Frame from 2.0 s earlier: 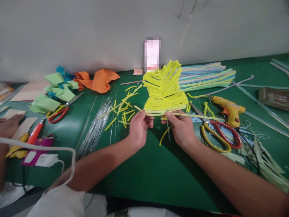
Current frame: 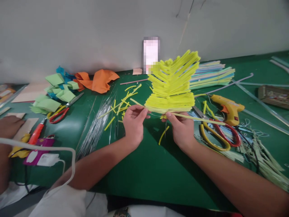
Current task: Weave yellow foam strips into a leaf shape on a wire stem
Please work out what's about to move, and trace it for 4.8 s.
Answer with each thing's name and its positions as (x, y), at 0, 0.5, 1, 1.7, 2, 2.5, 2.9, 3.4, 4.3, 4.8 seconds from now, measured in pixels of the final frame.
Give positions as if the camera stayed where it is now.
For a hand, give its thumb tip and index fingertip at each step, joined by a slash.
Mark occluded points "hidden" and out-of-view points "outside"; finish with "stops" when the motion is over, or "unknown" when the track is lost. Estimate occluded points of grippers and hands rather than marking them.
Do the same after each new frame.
left hand: (147, 108)/(142, 108) (149, 110)/(143, 109) (150, 111)/(143, 107) (154, 113)/(144, 107) (154, 113)/(144, 107) (153, 113)/(146, 107) (148, 109)/(141, 107) (148, 108)/(141, 106) (148, 106)/(148, 109) (149, 107)/(148, 108)

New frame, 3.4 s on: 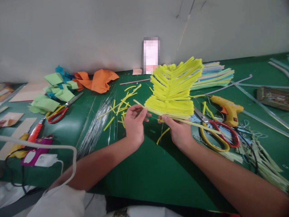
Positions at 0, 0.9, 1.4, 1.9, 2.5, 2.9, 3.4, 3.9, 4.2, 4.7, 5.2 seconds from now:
yellow woven leaf on wire stem: (173, 90) (174, 90) (168, 91) (159, 93) (149, 89) stops
long pale yellow strip: (176, 119) (177, 118) (177, 119) (175, 116) (170, 113) (168, 111) (169, 111) (163, 113) stops
left hand: (147, 108)/(141, 107) (148, 107)/(147, 110) (148, 107)/(148, 108) (157, 114)/(156, 111) (154, 111)/(153, 111) (154, 112)/(153, 113) (157, 114)/(155, 116) (158, 115)/(157, 116) (158, 114)/(156, 115) (158, 115)/(157, 115) (156, 113)/(155, 114)
right hand: (161, 116)/(162, 115) (162, 115)/(162, 114) (162, 115)/(162, 112) (165, 113)/(165, 113) (163, 114)/(163, 113) (168, 112)/(166, 118) (169, 110)/(173, 117) (169, 111)/(173, 109) (169, 111)/(169, 108) (166, 114)/(172, 107) (166, 115)/(171, 110)

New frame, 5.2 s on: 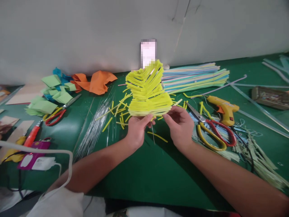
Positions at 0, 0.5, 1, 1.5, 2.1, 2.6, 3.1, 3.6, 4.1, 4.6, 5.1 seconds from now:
yellow woven leaf on wire stem: (148, 91) (149, 92) (148, 92) (147, 93) (147, 93) (148, 94) (148, 93) (149, 93) (150, 94) (153, 95) (169, 95)
long pale yellow strip: (160, 113) (162, 113) (163, 112) (160, 114) (160, 115) (160, 114) (160, 113) (159, 114) (160, 115) (156, 111) (157, 120)
left hand: (153, 113)/(153, 115) (155, 115)/(154, 116) (154, 114)/(154, 117) (156, 116)/(155, 116) (157, 116)/(155, 117) (157, 117)/(155, 117) (156, 115)/(154, 115) (157, 116)/(155, 116) (157, 117)/(156, 117) (151, 114)/(151, 119) (157, 117)/(163, 132)
right hand: (164, 115)/(169, 111) (165, 115)/(174, 112) (164, 116)/(168, 116) (164, 114)/(169, 112) (164, 113)/(166, 108) (164, 113)/(163, 117) (163, 113)/(161, 116) (164, 112)/(164, 114) (165, 112)/(168, 117) (164, 112)/(160, 109) (165, 111)/(161, 110)

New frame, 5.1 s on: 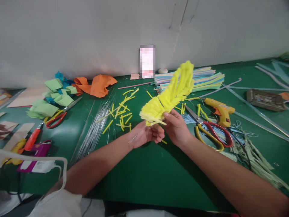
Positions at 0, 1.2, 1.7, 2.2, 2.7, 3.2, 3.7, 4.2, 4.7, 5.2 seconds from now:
yellow woven leaf on wire stem: (167, 98) (154, 121) (154, 121) (154, 121) (154, 121) (154, 121) (154, 121) (151, 118) stops
long pale yellow strip: (156, 122) (155, 131) (155, 130) (149, 130) (148, 128) (149, 129) (152, 124) (149, 123) (139, 121) (136, 128)
red and yellow handled scissors: (205, 127) (205, 127) (208, 130) (219, 139) (186, 148) (200, 139) (200, 131) (208, 134) stops
left hand: (156, 119)/(161, 134) (149, 133)/(153, 134) (148, 133)/(148, 131) (148, 131)/(150, 130) (146, 131)/(148, 129) (147, 135)/(147, 133) (148, 132)/(149, 130) (146, 130)/(147, 129) (140, 127)/(141, 126) (139, 136)/(142, 137)
right hand: (163, 113)/(160, 112) (199, 124)/(205, 124) (213, 137)/(218, 135) (218, 153)/(221, 140) (191, 158)/(189, 145) (201, 147)/(204, 137) (189, 137)/(194, 125) (156, 140)/(150, 135) (156, 141)/(151, 137) (157, 140)/(150, 134)

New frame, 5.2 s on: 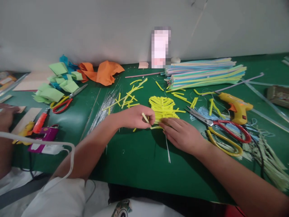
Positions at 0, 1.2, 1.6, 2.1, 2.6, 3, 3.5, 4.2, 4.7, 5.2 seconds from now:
yellow woven leaf on wire stem: (163, 109) (163, 95) (155, 106) (157, 106) (156, 100) stops
long pale yellow strip: (145, 118) (174, 111) (160, 122) (174, 118) (175, 118) (169, 103) (166, 97) (166, 102) (160, 100) (160, 99)
yellow hot glue gun: (237, 105) (237, 105) (237, 105) (237, 105) (237, 105) (237, 105) (237, 105) (237, 105) (238, 105) (282, 90)
short curved yellow strip: (169, 133) (169, 133) (169, 133) (169, 133) (169, 133) (169, 133) (162, 122) (188, 113) stops
left hand: (148, 126)/(151, 127) (156, 98)/(157, 96) (149, 102)/(151, 103) (154, 110)/(154, 102) (168, 127)/(168, 124) (163, 118)/(164, 115) (157, 111)/(161, 107) (161, 118)/(160, 117) (159, 115)/(159, 114) (159, 114)/(158, 113)
right hand: (166, 131)/(158, 125) (185, 116)/(184, 102) (185, 111)/(177, 105) (184, 114)/(181, 110) (184, 113)/(179, 111) (174, 123)/(176, 120) (173, 128)/(169, 129) (198, 112)/(205, 117) (232, 117)/(241, 121) (263, 114)/(259, 109)

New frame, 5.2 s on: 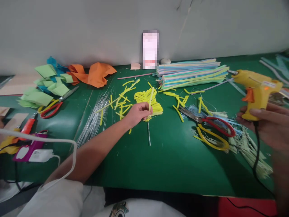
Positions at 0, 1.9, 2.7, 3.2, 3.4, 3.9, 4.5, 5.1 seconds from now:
yellow hot glue gun: (256, 88) hidden (180, 117) (180, 117) (179, 117) (177, 116) (190, 116) (210, 108)
left hand: (151, 114)/(150, 113) (152, 109)/(151, 108) stops

